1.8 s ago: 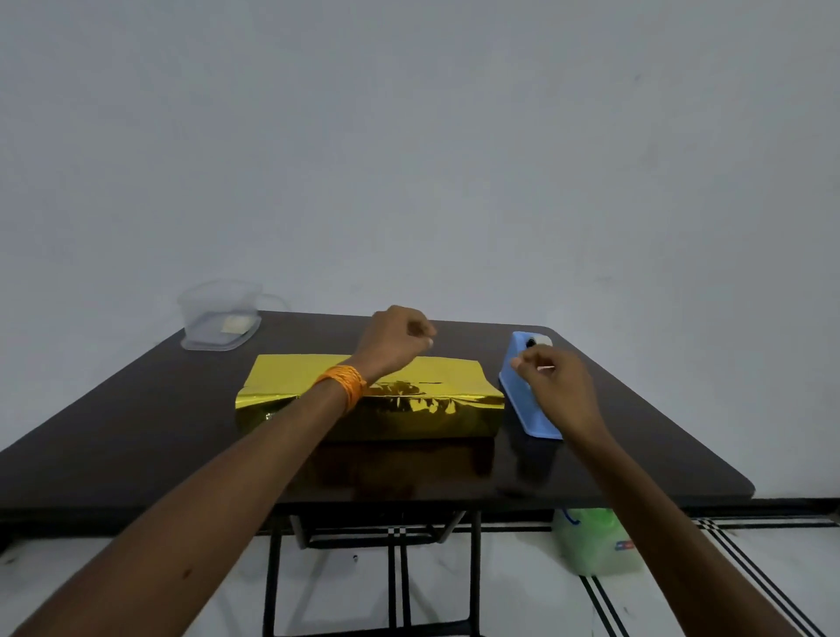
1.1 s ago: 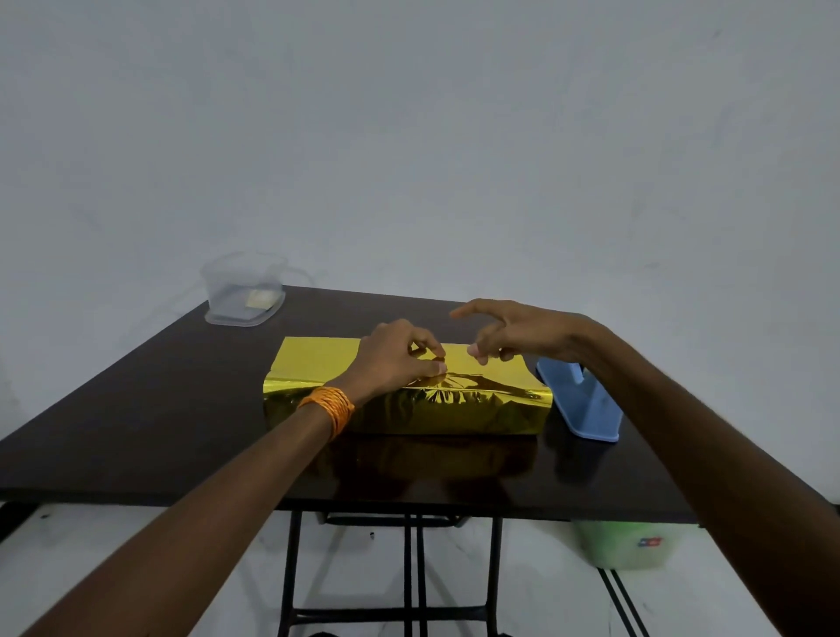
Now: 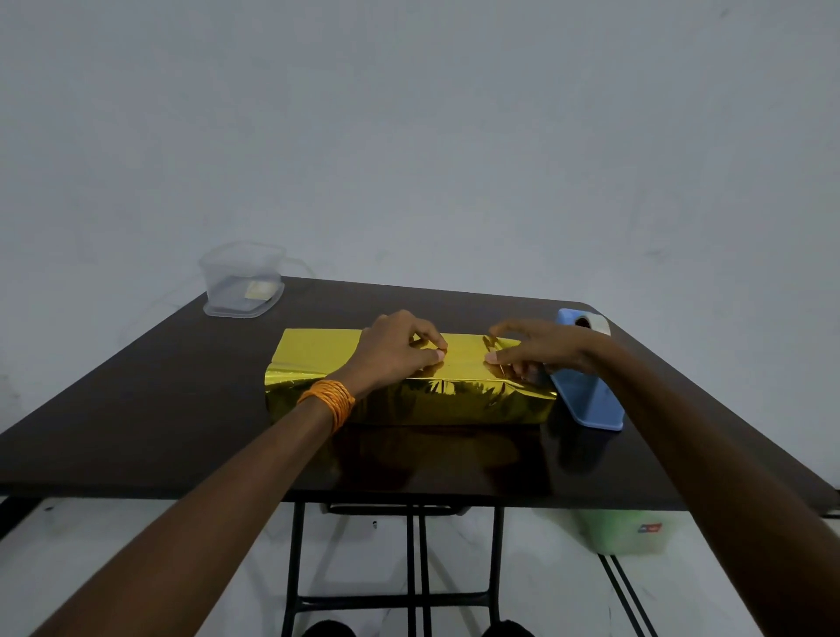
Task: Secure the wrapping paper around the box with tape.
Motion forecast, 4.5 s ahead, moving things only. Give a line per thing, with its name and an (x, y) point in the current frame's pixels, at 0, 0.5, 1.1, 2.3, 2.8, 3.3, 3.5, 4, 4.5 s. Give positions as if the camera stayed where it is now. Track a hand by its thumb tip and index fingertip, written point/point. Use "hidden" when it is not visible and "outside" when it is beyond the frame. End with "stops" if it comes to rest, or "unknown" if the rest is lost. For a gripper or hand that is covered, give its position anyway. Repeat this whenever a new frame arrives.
box wrapped in gold foil paper: (411, 384) (408, 386) (427, 385) (427, 385) (427, 385) (405, 381) (405, 381) (390, 382) (390, 384)
piece of clear tape: hidden hidden hidden (615, 374) (537, 346) (369, 293) (364, 303) (338, 319) (357, 319)
left hand: (444, 348)/(445, 343) (445, 351)/(444, 344) (530, 346)/(525, 344) (601, 380)/(583, 370) (440, 303)/(445, 304) (343, 354)/(330, 339) (341, 355)/(334, 342) stops
right hand: (490, 358)/(491, 335) (476, 347)/(496, 320) (636, 341)/(653, 366) (614, 377)/(618, 400) (541, 345)/(535, 354) (375, 329)/(370, 291) (370, 332)/(365, 304) (349, 354)/(338, 320) (350, 358)/(358, 314)

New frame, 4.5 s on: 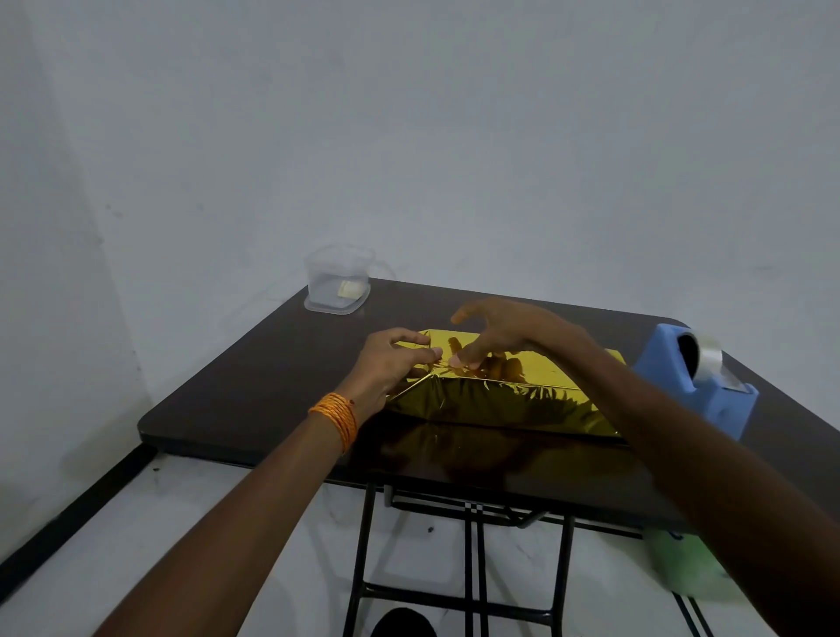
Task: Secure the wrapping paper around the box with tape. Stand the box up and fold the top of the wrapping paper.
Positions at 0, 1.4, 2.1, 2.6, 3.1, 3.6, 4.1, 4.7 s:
box wrapped in gold foil paper: (501, 386) (541, 395) (552, 388) (511, 388) (525, 365) (579, 334) (639, 351) (636, 350)
piece of clear tape: (454, 322) (473, 347) hidden hidden hidden hidden hidden hidden
left hand: (441, 352)/(434, 342) (460, 362)/(435, 340) (457, 311)/(449, 299) (463, 312)/(451, 357) (444, 279)/(470, 322) (520, 321)/(495, 286) (575, 364)/(529, 304) (570, 309)/(519, 240)
right hand: (448, 359)/(452, 317) (463, 367)/(472, 344) (524, 391)/(522, 374) (549, 364)/(535, 352) (541, 400)/(556, 334) (600, 288)/(582, 317) (551, 302)/(584, 272) (624, 312)/(599, 288)

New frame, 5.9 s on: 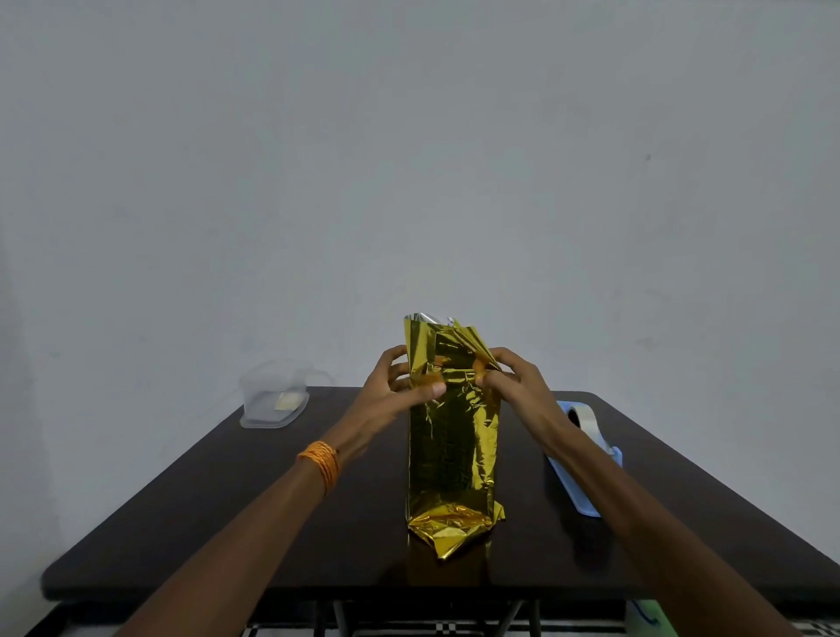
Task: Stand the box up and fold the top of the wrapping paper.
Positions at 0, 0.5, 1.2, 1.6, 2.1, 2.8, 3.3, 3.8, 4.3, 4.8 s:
left hand: (441, 385)/(415, 349) (465, 322)/(468, 325) (469, 359)/(469, 359) (470, 370)/(463, 358) stops
right hand: (480, 377)/(470, 369) (475, 358)/(468, 365) (467, 365)/(464, 361) (467, 362)/(463, 362) (586, 414)/(593, 426) (593, 445)/(609, 455) (588, 435)/(601, 440) (599, 447)/(600, 460) (593, 460)/(607, 480) (593, 472)/(599, 489)

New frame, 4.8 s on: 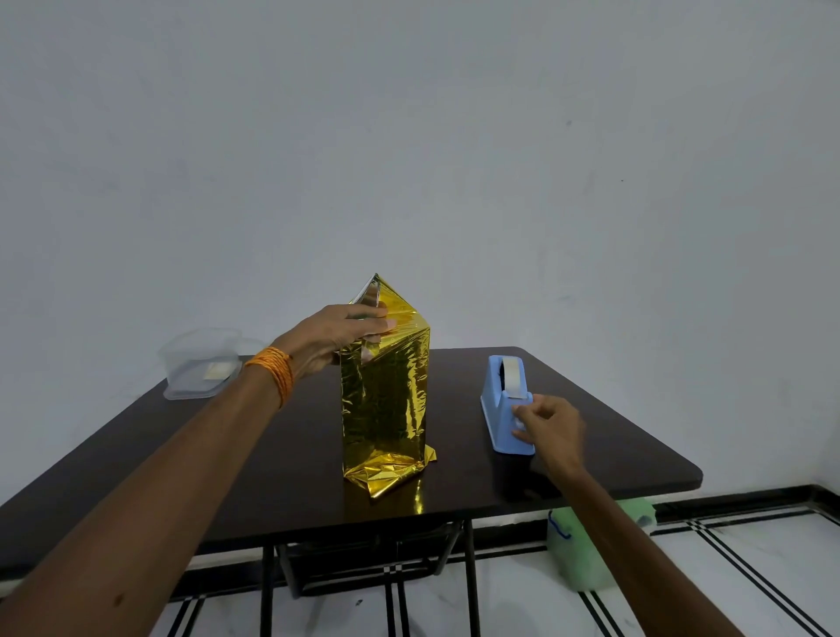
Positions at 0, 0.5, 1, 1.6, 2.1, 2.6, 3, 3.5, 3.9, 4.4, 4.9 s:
box wrapped in gold foil paper: (385, 393) (384, 394) (382, 391) (382, 391) (384, 392) (383, 393) (384, 393) (378, 393) (362, 391) (364, 382) (364, 382)
piece of clear tape: (520, 405) (474, 337) (371, 242) (357, 275) (397, 289) (400, 300) (398, 301) hidden hidden hidden hidden
left hand: (393, 324)/(391, 313) (395, 324)/(391, 312) (400, 320)/(393, 311) (396, 320)/(391, 313) (400, 322)/(397, 315) (398, 321)/(391, 313) (397, 323)/(390, 314) (386, 317)/(377, 299) (361, 273)/(355, 274) (479, 295)/(484, 298) (520, 420)/(501, 415)
right hand: (512, 410)/(517, 424) (476, 338)/(474, 344) (379, 295)/(370, 244) (376, 318)/(357, 275) (390, 311)/(395, 291) (384, 311)/(400, 300) (381, 308)/(397, 300) (392, 307)/(399, 286) (385, 306)/(393, 287) (512, 313)/(508, 317) (515, 391)/(521, 404)

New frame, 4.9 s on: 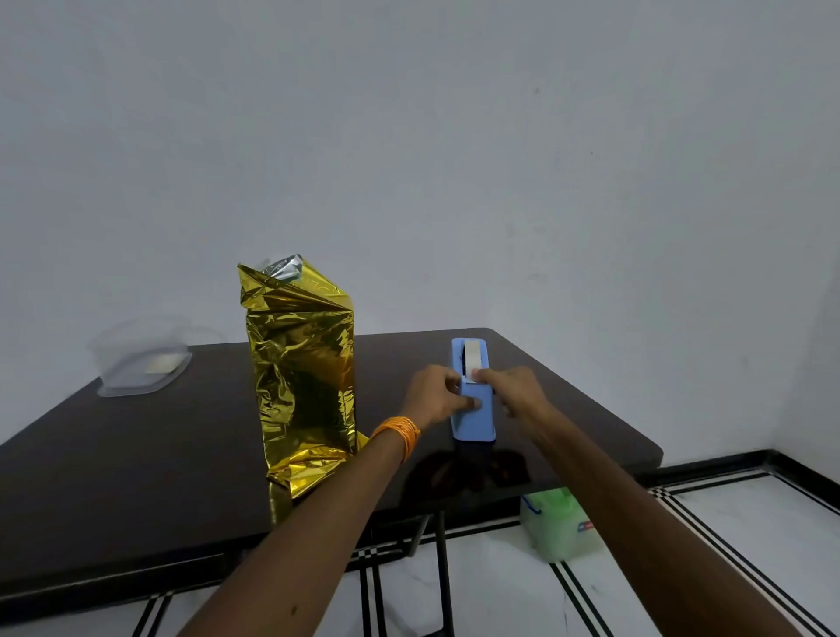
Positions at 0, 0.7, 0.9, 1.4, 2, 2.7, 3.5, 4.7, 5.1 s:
piece of clear tape: hidden hidden hidden (478, 388) (488, 410) (372, 262) (314, 252) stops
left hand: (480, 406)/(461, 401) (480, 399)/(460, 391) (483, 401)/(460, 396) (479, 404)/(461, 388) (457, 412)/(455, 385) (281, 194)/(309, 178) (256, 225)/(258, 236) (275, 286)/(285, 277) (250, 246)/(248, 238)
right hand: (476, 376)/(482, 389) (474, 363)/(483, 380) (480, 380)/(481, 398) (478, 386)/(480, 405) (484, 409)/(494, 427) (379, 263)/(370, 259) (328, 263)/(315, 250) stops

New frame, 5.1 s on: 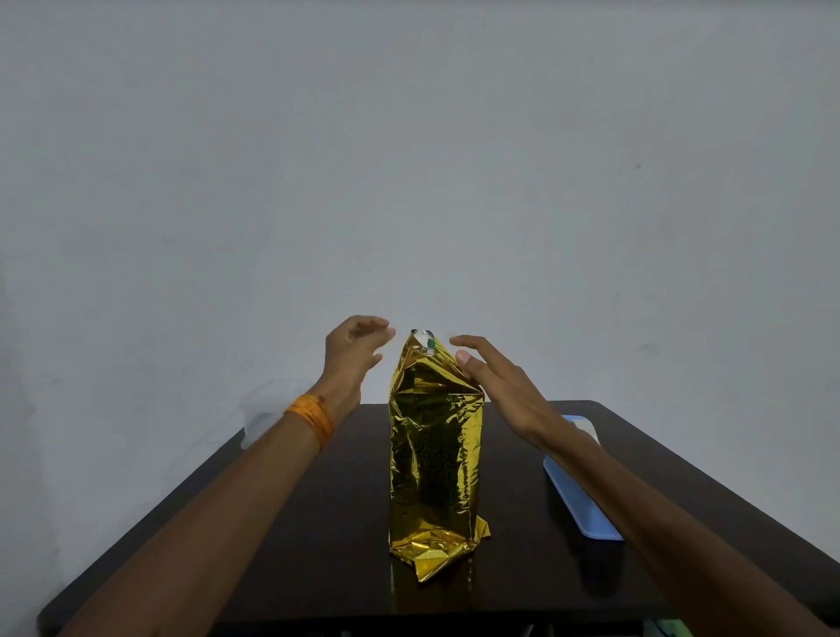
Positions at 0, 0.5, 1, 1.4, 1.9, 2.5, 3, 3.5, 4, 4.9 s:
piece of clear tape: (451, 341) (453, 341) (426, 305) (452, 296) (477, 338) (478, 298) (435, 292) (458, 326) (454, 344) (452, 343)
left hand: (391, 330)/(388, 323) (413, 376)/(425, 382) (411, 369)/(423, 376) (415, 369)/(424, 388) (423, 383)/(435, 381) (435, 381)/(440, 370) (437, 382)/(441, 370) (437, 382)/(443, 372) (435, 369)/(441, 360) (435, 383)/(435, 371)
right hand: (461, 350)/(450, 338) (463, 349)/(451, 338) (409, 369)/(426, 307) (431, 337)/(450, 294) (464, 382)/(470, 332) (467, 354)/(474, 297) (435, 342)/(433, 296) (443, 368)/(453, 327) (440, 381)/(449, 345) (440, 380)/(449, 343)

